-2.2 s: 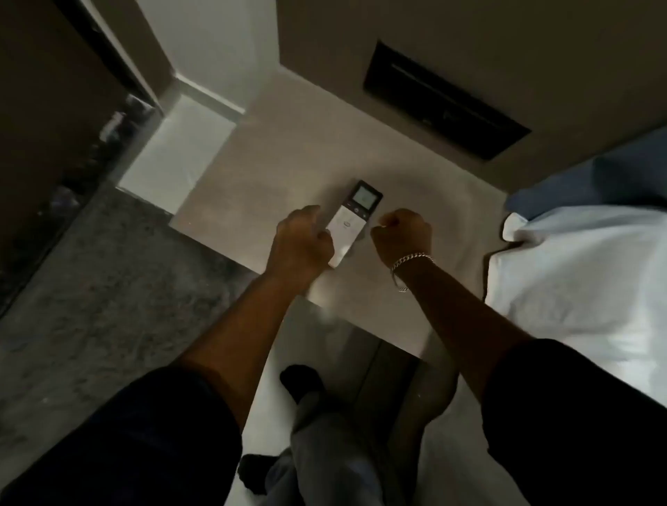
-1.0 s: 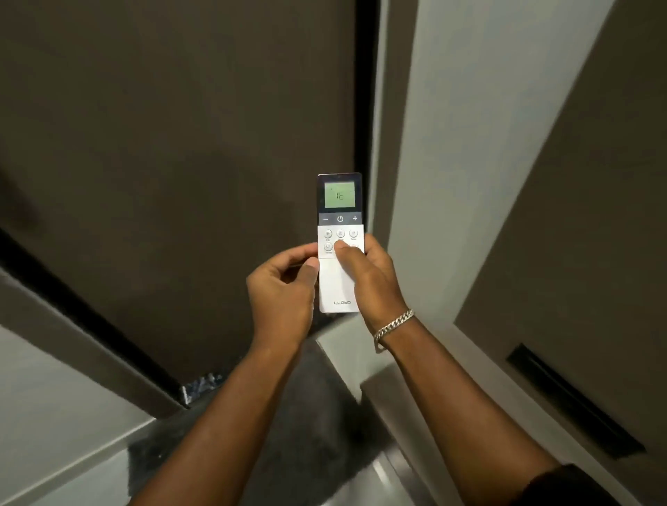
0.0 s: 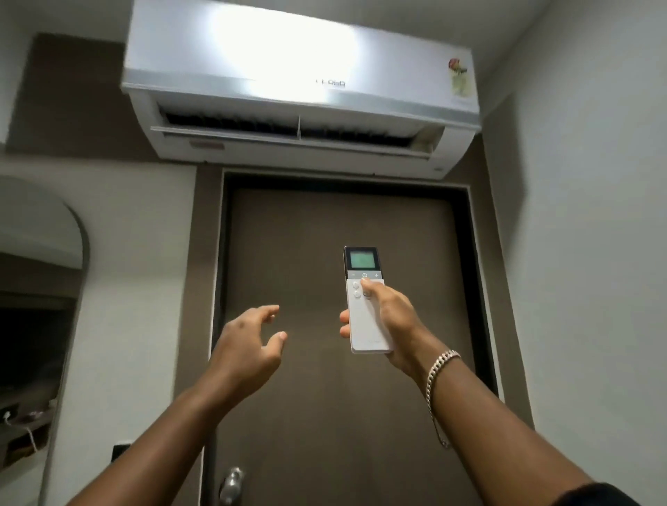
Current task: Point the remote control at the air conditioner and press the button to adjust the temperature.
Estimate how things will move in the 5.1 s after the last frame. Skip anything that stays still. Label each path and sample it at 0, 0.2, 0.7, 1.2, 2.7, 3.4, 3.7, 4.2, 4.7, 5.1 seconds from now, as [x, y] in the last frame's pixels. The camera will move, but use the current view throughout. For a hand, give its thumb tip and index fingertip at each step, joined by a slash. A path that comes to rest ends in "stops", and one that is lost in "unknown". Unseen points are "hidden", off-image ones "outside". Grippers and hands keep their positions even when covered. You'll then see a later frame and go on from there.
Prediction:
white air conditioner remote control: [367, 299] [368, 231] [362, 194] [358, 210] [342, 250] [346, 251] [346, 251] [347, 249] [344, 260] [348, 263]
left hand: [284, 329]/[278, 302] [267, 265]/[251, 228] [272, 208]/[243, 170] [277, 227]/[249, 186] [283, 241]/[257, 198] [282, 240]/[257, 196] stops
right hand: [361, 282]/[351, 296] [364, 218]/[351, 229] [357, 182]/[343, 197] [355, 194]/[342, 206] [338, 236]/[331, 242] [342, 238]/[336, 244] [343, 238]/[334, 243] [351, 233]/[335, 243] [332, 247]/[333, 250] [329, 239]/[331, 254]

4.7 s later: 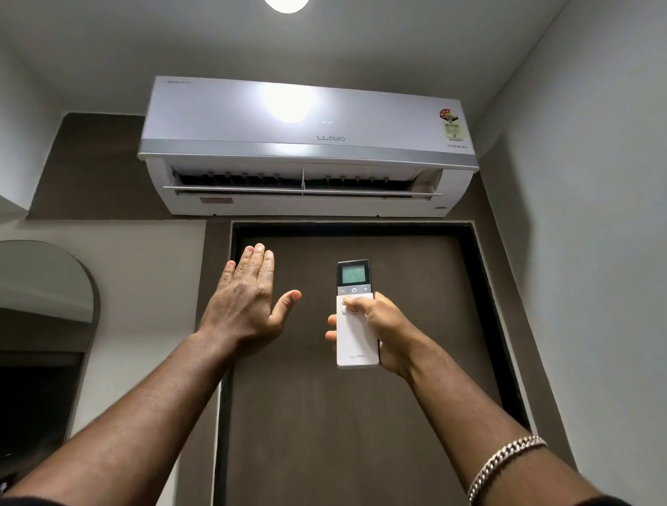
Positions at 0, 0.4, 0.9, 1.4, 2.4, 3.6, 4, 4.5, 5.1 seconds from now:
right hand: [343, 300]/[344, 303] [339, 293]/[342, 307] [339, 298]/[341, 309] [347, 302]/[338, 311] [352, 298]/[338, 311] [364, 293]/[339, 314] [365, 293]/[340, 314] [365, 291]/[340, 312] [369, 288]/[344, 308]

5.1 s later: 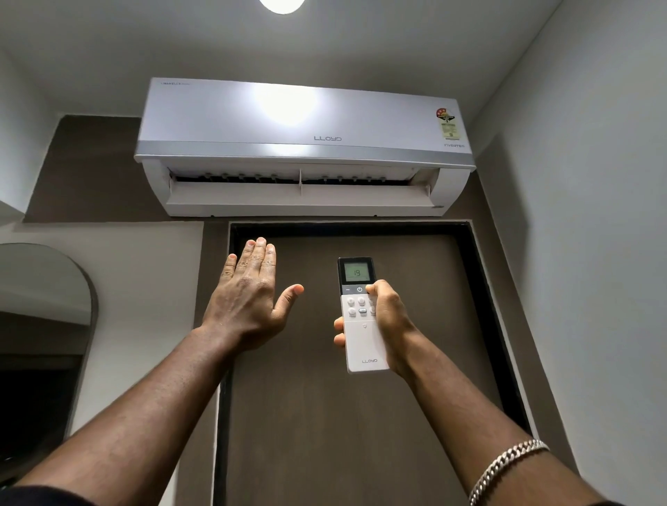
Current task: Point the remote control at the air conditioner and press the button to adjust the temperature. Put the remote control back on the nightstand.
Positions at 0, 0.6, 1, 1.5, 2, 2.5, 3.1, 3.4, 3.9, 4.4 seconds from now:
white air conditioner remote control: [363, 314] [366, 312] [365, 314] [362, 318] [363, 320] [365, 322] [373, 334] [423, 431] outside hidden
left hand: [297, 286]/[268, 241] [298, 281]/[268, 237] [296, 283]/[267, 239] [296, 286]/[267, 243] [297, 287]/[268, 245] [298, 289]/[269, 247] [306, 306]/[281, 265] [359, 410]/[335, 365] outside outside
right hand: [366, 287]/[342, 308] [369, 286]/[345, 307] [370, 288]/[345, 309] [365, 294]/[341, 315] [358, 310]/[343, 317] [359, 313]/[345, 319] [374, 306]/[351, 334] [427, 392]/[399, 425] outside unknown

